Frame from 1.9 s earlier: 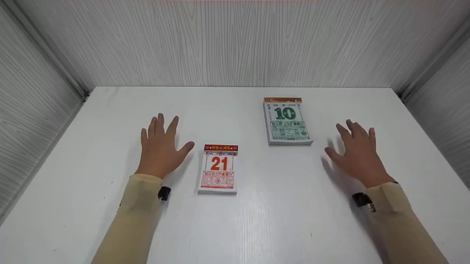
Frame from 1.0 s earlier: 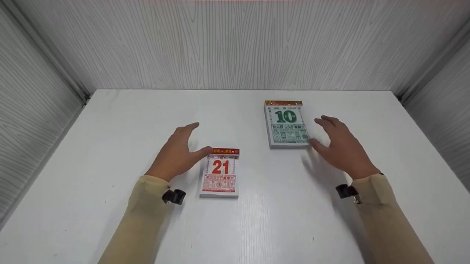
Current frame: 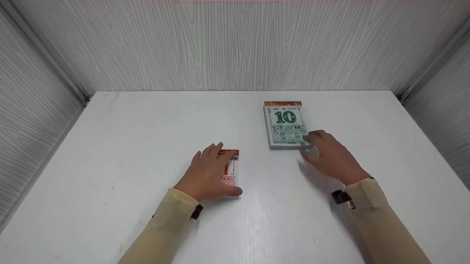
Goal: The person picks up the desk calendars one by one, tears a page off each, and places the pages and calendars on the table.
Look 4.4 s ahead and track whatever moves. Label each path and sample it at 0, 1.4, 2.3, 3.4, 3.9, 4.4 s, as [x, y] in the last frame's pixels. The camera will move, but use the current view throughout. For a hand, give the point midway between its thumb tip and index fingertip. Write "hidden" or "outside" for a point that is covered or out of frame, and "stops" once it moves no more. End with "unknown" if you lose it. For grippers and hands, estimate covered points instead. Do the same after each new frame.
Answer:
small red tear-off calendar: [221, 174] [197, 164] stops
large green tear-off calendar: [287, 125] [287, 125] [287, 125] [275, 146] [274, 149] [273, 164]
left hand: [235, 165] [214, 148] [250, 165] [259, 175] [259, 181] [257, 189]
right hand: [300, 142] [299, 144] [290, 148] [281, 164] [282, 160] [283, 172]

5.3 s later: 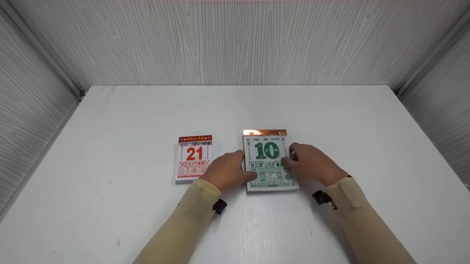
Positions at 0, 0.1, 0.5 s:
large green tear-off calendar: [268, 160] [265, 161] [260, 165]
left hand: [252, 167] [249, 170] [243, 175]

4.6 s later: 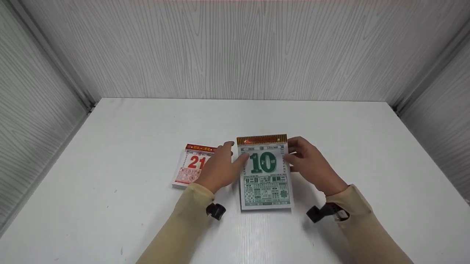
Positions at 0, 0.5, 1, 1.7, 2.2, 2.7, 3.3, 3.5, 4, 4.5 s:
large green tear-off calendar: [264, 172] [263, 172] [265, 174] [265, 173] [268, 174] [273, 168] [269, 165] [266, 161] [268, 155] [269, 152]
left hand: [237, 145] [247, 150] [251, 150] [252, 140] [253, 141] [255, 148] [252, 145] [247, 143] [249, 138] [245, 130]
right hand: [280, 146] [279, 145] [280, 140] [280, 140] [282, 138] [288, 133] [287, 133] [282, 137] [283, 137] [285, 134]

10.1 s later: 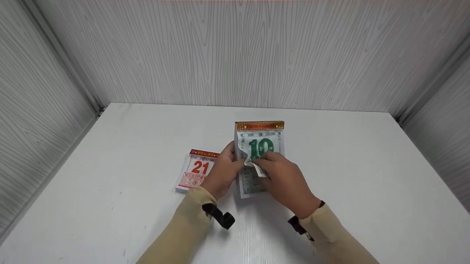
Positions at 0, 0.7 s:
right hand: [253, 165] [263, 150]

